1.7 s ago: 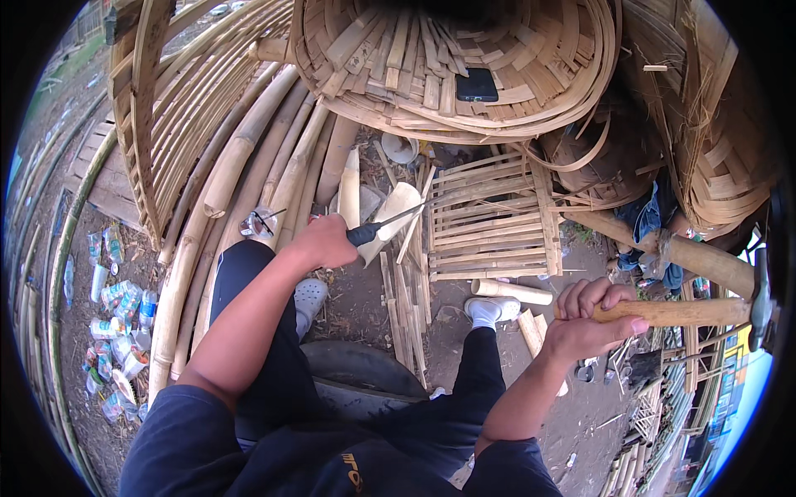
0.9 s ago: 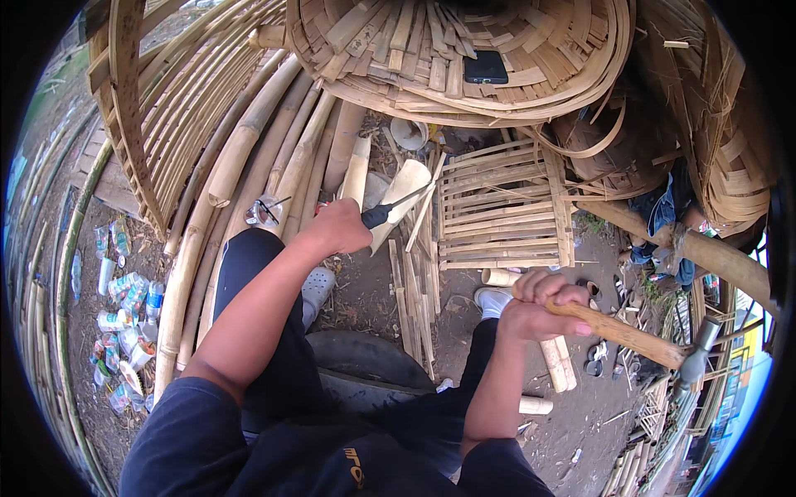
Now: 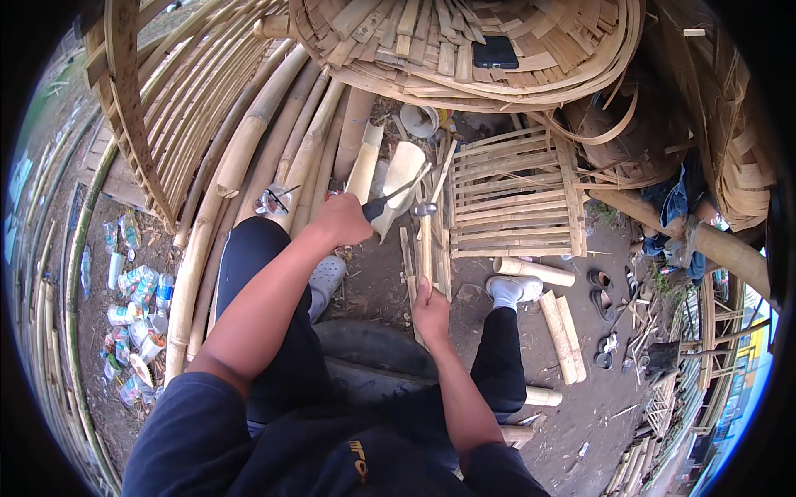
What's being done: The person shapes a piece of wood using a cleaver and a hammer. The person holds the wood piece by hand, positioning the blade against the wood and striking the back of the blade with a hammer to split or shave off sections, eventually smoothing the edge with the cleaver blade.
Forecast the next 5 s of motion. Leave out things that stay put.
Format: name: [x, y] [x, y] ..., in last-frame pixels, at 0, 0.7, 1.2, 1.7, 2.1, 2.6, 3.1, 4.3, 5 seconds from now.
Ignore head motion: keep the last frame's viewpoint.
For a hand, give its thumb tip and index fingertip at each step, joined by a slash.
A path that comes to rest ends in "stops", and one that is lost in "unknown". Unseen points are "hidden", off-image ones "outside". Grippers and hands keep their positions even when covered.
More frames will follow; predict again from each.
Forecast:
black-handled cleaver: [389, 198] [390, 203] [384, 206] [376, 209] [374, 206] [362, 206] [367, 236] [367, 202] [397, 235]
wooden-handled hammer: [425, 246] [440, 234] [647, 251] [431, 273] [623, 281] [549, 218] [445, 246] [571, 292] [509, 300]
pale split bamboo piece: [399, 183] [400, 189] [396, 191] [387, 190] [385, 187] [372, 183] [394, 216] [375, 177] [424, 206]
left hand: [357, 226]/[347, 222] [351, 230]/[340, 229] [336, 228]/[329, 220] [334, 237]/[323, 229] [338, 237]/[324, 227] [323, 233]/[313, 228] [324, 240]/[315, 229] [329, 230]/[320, 227] [349, 256]/[350, 246]
right hand: [421, 281]/[421, 303] [425, 273]/[426, 287] [606, 276]/[567, 269] [430, 292]/[423, 314] [575, 279]/[542, 257] [535, 260]/[520, 281] [434, 264]/[428, 284] [517, 293]/[517, 324] [463, 337]/[480, 342]

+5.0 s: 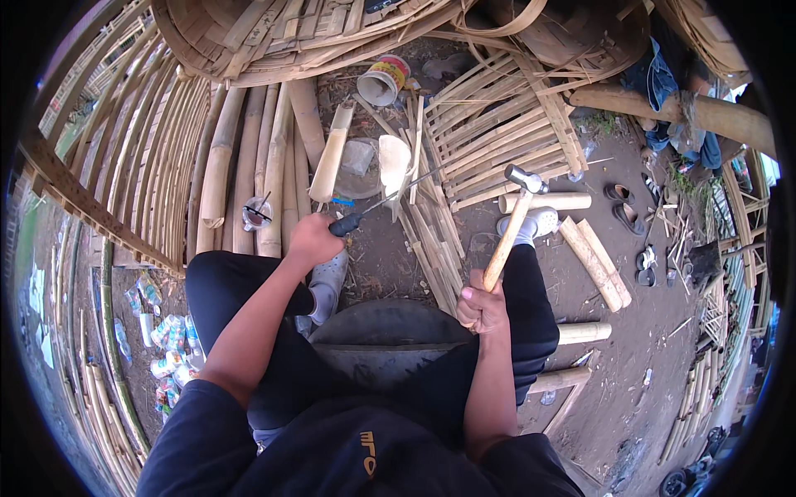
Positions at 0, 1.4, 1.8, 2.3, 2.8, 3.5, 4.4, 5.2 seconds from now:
black-handled cleaver: [377, 206] [377, 219] [381, 226] [372, 214] [377, 208] [378, 209] [365, 200] [354, 184]
wooden-handled hammer: [506, 240] [474, 231] [479, 239] [430, 234] [449, 209] [439, 211] [446, 201] [462, 211]
pale split bamboo piece: [394, 169] [391, 188] [401, 194] [383, 181] [391, 173] [390, 177] [369, 167] [351, 163]
right hand: [465, 292]/[487, 294] [467, 280]/[459, 284] [463, 262]/[461, 278] [430, 266]/[434, 285] [443, 241]/[447, 260] [440, 231]/[443, 246] [446, 223]/[450, 241] [457, 230]/[460, 245]

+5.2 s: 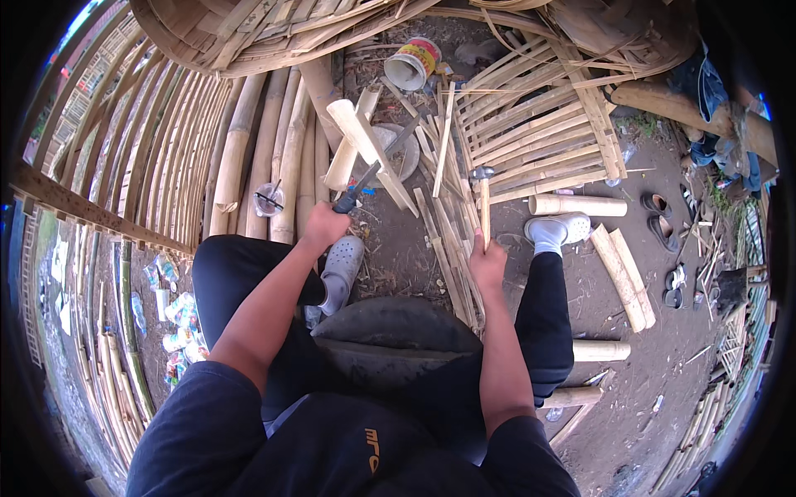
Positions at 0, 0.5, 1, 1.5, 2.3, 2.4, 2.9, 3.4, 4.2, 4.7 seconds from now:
black-handled cleaver: [371, 174] [394, 196] [391, 184] [388, 188] [373, 184] [362, 189] [410, 207] [432, 212] [405, 222] [406, 205]
wooden-handled hammer: [485, 211] [457, 199] [481, 219] [469, 207] [484, 209] [506, 203] [546, 194] [561, 256] [468, 221] [481, 215]
pale split bamboo piece: [368, 152] [404, 163] [391, 150] [387, 158] [367, 159] [365, 160] [424, 177] [446, 187] [440, 199] [419, 173]
left hand: [344, 219]/[338, 218] [351, 228]/[350, 223] [355, 225]/[352, 222] [348, 227]/[343, 224] [345, 228]/[340, 224] [339, 226]/[333, 224] [370, 232]/[363, 224] [396, 248]/[388, 238] [364, 230]/[358, 223] [364, 230]/[360, 225]
right hand: [477, 232]/[480, 248] [460, 222]/[467, 237] [472, 235]/[475, 252] [468, 230]/[472, 246] [474, 231]/[474, 245] [492, 229]/[488, 250] [545, 205]/[528, 230] [557, 278]/[542, 305] [466, 247]/[471, 259] [471, 249]/[475, 260]

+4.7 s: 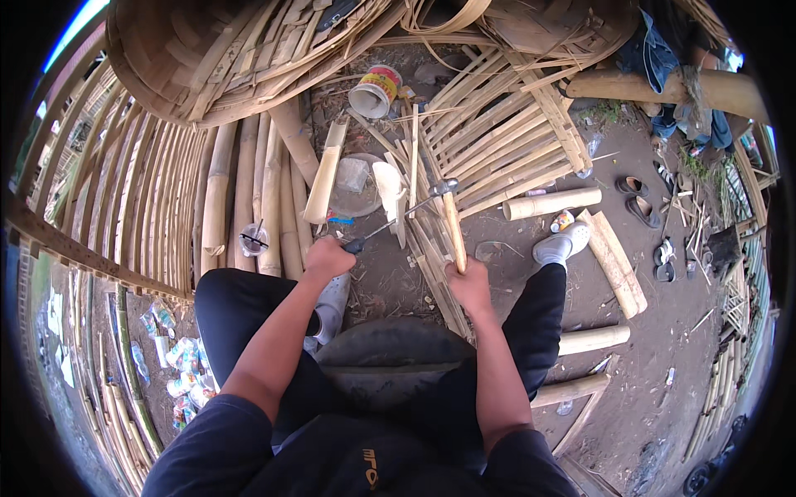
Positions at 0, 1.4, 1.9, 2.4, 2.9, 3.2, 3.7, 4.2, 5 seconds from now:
wooden-handled hammer: [454, 227] [441, 213] [438, 220] [445, 207] [443, 229] [449, 227] [439, 265] [497, 198] [439, 229]
left hand: [345, 257]/[342, 254] [345, 250]/[340, 247] [355, 263]/[352, 258] [357, 262]/[353, 259] [355, 267]/[344, 265] [359, 267]/[350, 266] [354, 263]/[348, 269] [358, 265]/[349, 267] [360, 267]/[350, 267]
right hand: [450, 261]/[455, 271] [446, 236]/[452, 254] [439, 242]/[446, 259] [456, 235]/[461, 250] [448, 250]/[455, 264] [456, 249]/[461, 265] [449, 275]/[459, 288] [490, 230]/[486, 247] [441, 249]/[447, 262]

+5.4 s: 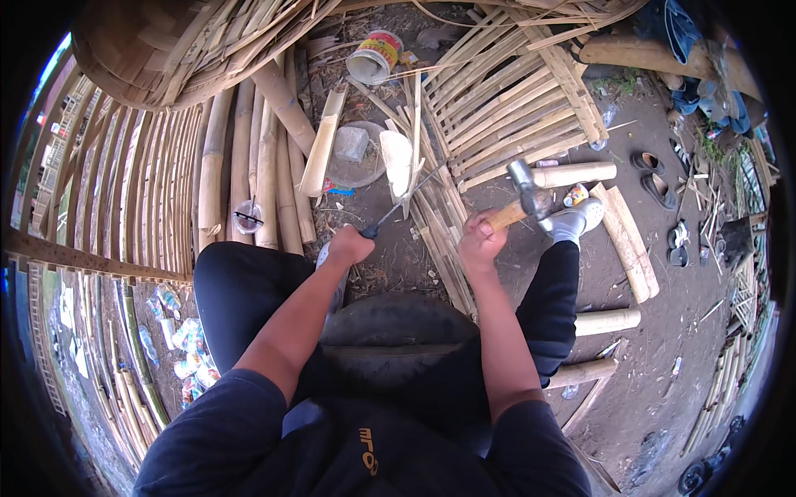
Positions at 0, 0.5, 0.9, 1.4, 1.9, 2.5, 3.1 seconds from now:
black-handled cleaver: [393, 210] [385, 216] [386, 216] [380, 221] [386, 220] stops
wooden-handled hammer: [504, 216] [438, 204] [468, 173] [447, 202] [440, 214] stops
pale split bamboo piece: [397, 165] [381, 176] [388, 173] [369, 188] [379, 180] stops
right hand: [468, 213]/[464, 226] [442, 225]/[449, 242] [459, 205]/[462, 221] [447, 223]/[452, 239] [434, 236]/[439, 250] [436, 247]/[439, 245] [437, 247]/[442, 245]

